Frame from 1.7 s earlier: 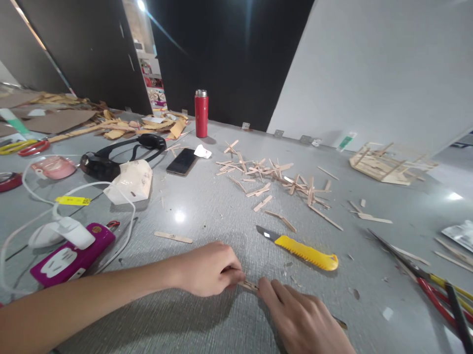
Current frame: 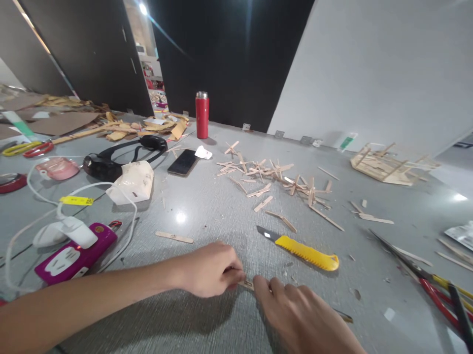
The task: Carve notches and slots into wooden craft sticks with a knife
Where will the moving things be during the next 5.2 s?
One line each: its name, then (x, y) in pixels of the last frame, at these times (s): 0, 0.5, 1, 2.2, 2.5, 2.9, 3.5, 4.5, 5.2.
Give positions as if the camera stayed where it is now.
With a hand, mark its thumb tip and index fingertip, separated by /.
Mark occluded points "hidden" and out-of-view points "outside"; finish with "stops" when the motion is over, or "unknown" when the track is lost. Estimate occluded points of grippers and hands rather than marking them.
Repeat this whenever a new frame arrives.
wooden craft stick with a slot: (248, 285) (247, 286) (248, 288) (280, 274) (278, 272) (263, 268) (248, 263) stops
slim metal craft knife: (343, 316) (348, 322) (350, 326) hidden hidden hidden (329, 298) (336, 329) (334, 316)
left hand: (240, 279)/(224, 288) (242, 279)/(226, 291) (245, 280)/(229, 294) (298, 334)/(274, 279) (287, 315)/(269, 291) (267, 274)/(252, 271) (248, 271)/(226, 289) (240, 275)/(222, 283) (239, 272)/(221, 284)

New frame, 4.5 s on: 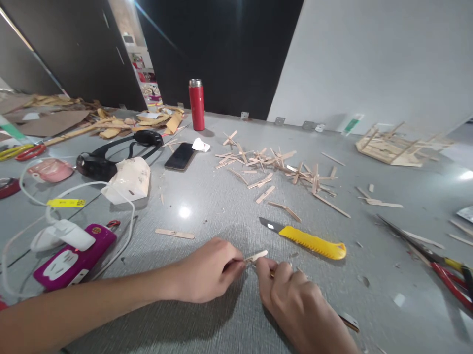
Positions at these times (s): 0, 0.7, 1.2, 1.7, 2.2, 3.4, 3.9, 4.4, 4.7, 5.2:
wooden craft stick with a slot: (251, 259) (250, 258) (257, 258) (255, 268) (256, 264) (264, 233) (265, 242) (255, 266) stops
slim metal craft knife: (347, 322) (345, 308) (349, 289) (264, 269) (281, 265) (291, 243) (299, 255) (287, 271) (281, 279) (280, 279)
left hand: (244, 270)/(226, 279) (243, 266)/(224, 280) (243, 258)/(234, 279) (250, 268)/(232, 285) (250, 263)/(234, 282) (239, 242)/(251, 235) (257, 246)/(254, 276) (244, 268)/(241, 292) (241, 266)/(234, 288) (248, 265)/(230, 286)
right hand: (284, 269)/(272, 285) (288, 270)/(274, 273) (288, 272)/(272, 270) (274, 274)/(279, 281) (294, 265)/(291, 280) (293, 248)/(288, 251) (312, 267)/(295, 250) unknown

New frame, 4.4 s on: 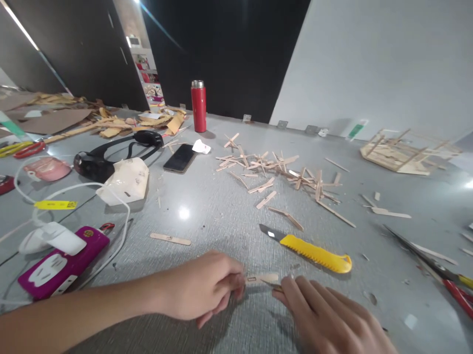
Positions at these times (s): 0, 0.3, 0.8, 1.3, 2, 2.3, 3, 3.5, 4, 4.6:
wooden craft stick with a slot: (253, 278) (251, 278) (251, 278) (253, 269) (252, 267) (253, 267) (254, 270) (252, 263) (253, 253) (254, 253)
slim metal craft knife: (288, 285) (281, 293) (280, 293) (257, 275) hidden hidden hidden (254, 271) (254, 263) (254, 264)
left hand: (242, 280)/(237, 306) (239, 277)/(230, 302) (246, 276)/(226, 299) (244, 272)/(231, 298) (247, 274)/(232, 298) (247, 273)/(232, 296) (246, 276)/(233, 299) (247, 276)/(239, 301) (251, 268)/(239, 291) (250, 266)/(238, 291)

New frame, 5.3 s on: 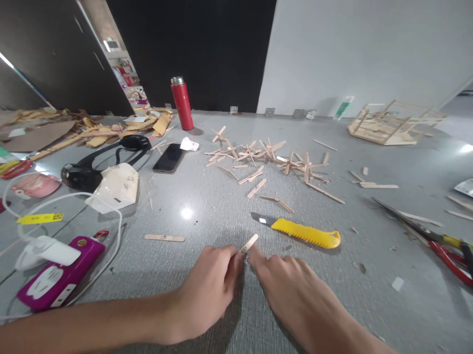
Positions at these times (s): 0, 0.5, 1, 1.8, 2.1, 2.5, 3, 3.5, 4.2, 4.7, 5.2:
wooden craft stick with a slot: (246, 248) (247, 248) (248, 250) (244, 249) (244, 247) (245, 247) (246, 247) (246, 249) (248, 251) (247, 265) (247, 264)
yellow utility knife: (300, 231) (300, 231) (300, 231) (274, 270) (271, 274) (271, 272) (271, 271) (281, 284) (296, 273) (328, 289) (367, 311)
left hand: (245, 255)/(232, 282) (245, 253)/(234, 284) (243, 253)/(241, 276) (243, 254)/(231, 284) (245, 253)/(233, 285) (245, 253)/(233, 285) (245, 253)/(232, 286) (246, 255)/(233, 285) (246, 257)/(233, 281) (239, 265)/(221, 289) (241, 262)/(220, 282)

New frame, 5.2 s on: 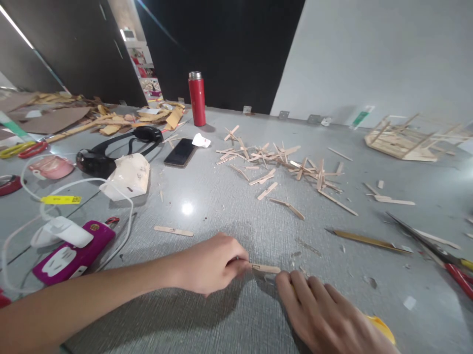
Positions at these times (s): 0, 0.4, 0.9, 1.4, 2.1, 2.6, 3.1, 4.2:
wooden craft stick with a slot: (258, 266) (258, 268) (259, 269) (258, 270) (257, 262) (261, 256) (261, 249) (271, 257)
yellow utility knife: (380, 327) (381, 327) (385, 324) (296, 288) (333, 298) (305, 281) (311, 280) (306, 307)
left hand: (251, 264)/(230, 281) (251, 263)/(228, 279) (252, 264)/(230, 279) (251, 266)/(232, 283) (252, 263)/(234, 284) (250, 269)/(235, 285) (253, 257)/(236, 281) (264, 267)/(250, 316)
right hand: (310, 304)/(283, 280) (310, 300)/(287, 283) (313, 296)/(288, 284) (313, 293)/(293, 292) (304, 288)/(293, 273) (286, 281)/(276, 274) (278, 276)/(275, 264) (296, 290)/(282, 254)

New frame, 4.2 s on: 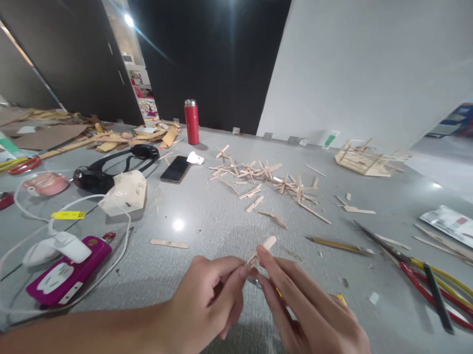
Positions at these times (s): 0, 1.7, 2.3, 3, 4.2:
wooden craft stick with a slot: (255, 258) (244, 247) (263, 272) (245, 273) (243, 274)
slim metal craft knife: (340, 245) (306, 231) hidden hidden (265, 290)
yellow utility knife: (280, 293) (305, 303) (317, 236) (318, 242) (318, 242)
left hand: (250, 266)/(239, 310) (239, 256)/(249, 278) (240, 278)/(256, 268) (241, 270)/(232, 294) (243, 268)/(230, 291)
right hand: (275, 283)/(262, 252) (313, 242)/(310, 243) (309, 234)/(313, 245) unknown

